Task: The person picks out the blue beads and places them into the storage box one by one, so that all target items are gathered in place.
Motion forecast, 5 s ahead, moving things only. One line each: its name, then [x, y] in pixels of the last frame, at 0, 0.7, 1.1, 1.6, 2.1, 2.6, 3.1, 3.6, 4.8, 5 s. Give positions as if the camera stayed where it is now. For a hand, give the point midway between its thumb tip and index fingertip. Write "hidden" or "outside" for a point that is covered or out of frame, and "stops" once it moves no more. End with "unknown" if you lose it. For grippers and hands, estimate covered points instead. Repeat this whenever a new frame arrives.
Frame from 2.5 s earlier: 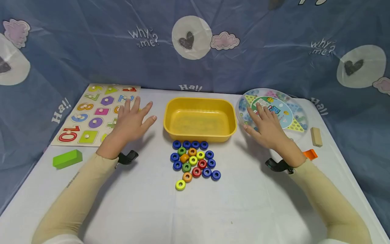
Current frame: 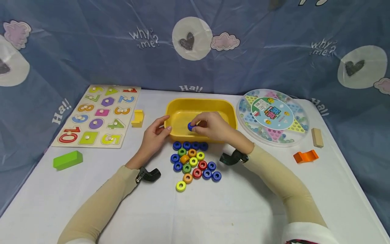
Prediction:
blue ring bead: [191, 126] [175, 126] stops
blue ring bead: [211, 166] [211, 166] [211, 166] [211, 166] [211, 165] [211, 161] [210, 159] [198, 127] [188, 126] [186, 126]
right hand: [187, 129] [172, 125] [173, 124] [200, 138] [206, 164] [206, 163] [205, 161] [193, 129] [171, 139] [171, 157]

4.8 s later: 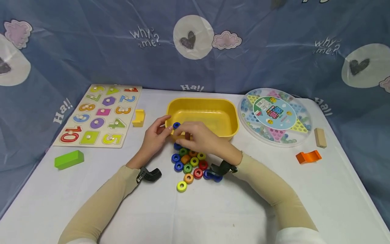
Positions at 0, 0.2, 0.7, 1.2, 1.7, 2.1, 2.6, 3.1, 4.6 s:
blue ring bead: [176, 159] [176, 159] [175, 159] [177, 151] [205, 123] [201, 127] [199, 129] stops
blue ring bead: [179, 167] [179, 167] [179, 167] [179, 167] [179, 167] [179, 167] [179, 167] [179, 167] [187, 131]
right hand: [172, 139] [172, 157] [173, 161] [174, 152] [201, 124] [198, 128] [197, 129] [193, 134] [182, 133]

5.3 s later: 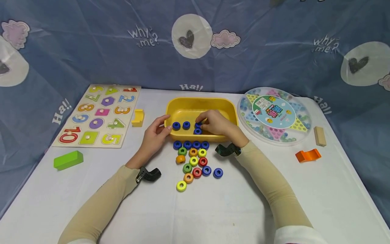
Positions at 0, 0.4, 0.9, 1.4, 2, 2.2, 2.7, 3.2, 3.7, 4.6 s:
blue ring bead: [177, 145] [177, 145] [177, 145] [177, 147] [177, 152] [176, 152] [206, 119] [204, 128] stops
right hand: [194, 125] [194, 124] [180, 131] [171, 151] [170, 154] [168, 154] [198, 121] [199, 129] [201, 125] [203, 152]

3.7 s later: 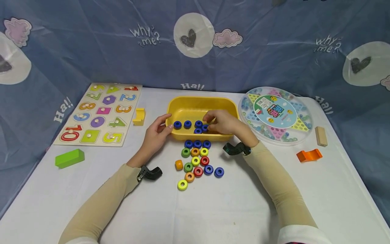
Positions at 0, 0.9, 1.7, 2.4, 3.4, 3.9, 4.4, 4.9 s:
blue ring bead: [207, 144] [207, 145] [210, 151] [206, 116] [208, 124] stops
right hand: [202, 124] [205, 151] [206, 154] [202, 117] [204, 123] [197, 142] [196, 149] [196, 154]

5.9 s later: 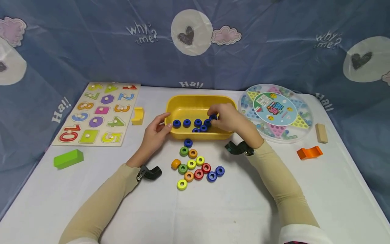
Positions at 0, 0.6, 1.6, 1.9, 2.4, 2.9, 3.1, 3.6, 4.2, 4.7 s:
blue ring bead: [213, 118] [210, 127] stops
blue ring bead: [188, 143] [188, 143] [188, 143] [188, 144] [193, 148] [203, 125] [213, 112] [214, 120] stops
right hand: [206, 118] [206, 126] [187, 145] [187, 146] [188, 152] [196, 130] [207, 113] [209, 120] [208, 118] [215, 167]

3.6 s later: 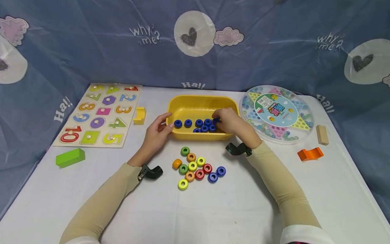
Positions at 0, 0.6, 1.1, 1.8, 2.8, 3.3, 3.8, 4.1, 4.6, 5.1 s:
blue ring bead: [221, 171] [221, 171] [221, 171] [219, 169] [214, 111] [211, 117] stops
right hand: [211, 121] [210, 118] [216, 167] [215, 172] [209, 113] [208, 117] [207, 116] [206, 110] [210, 170] [209, 177]

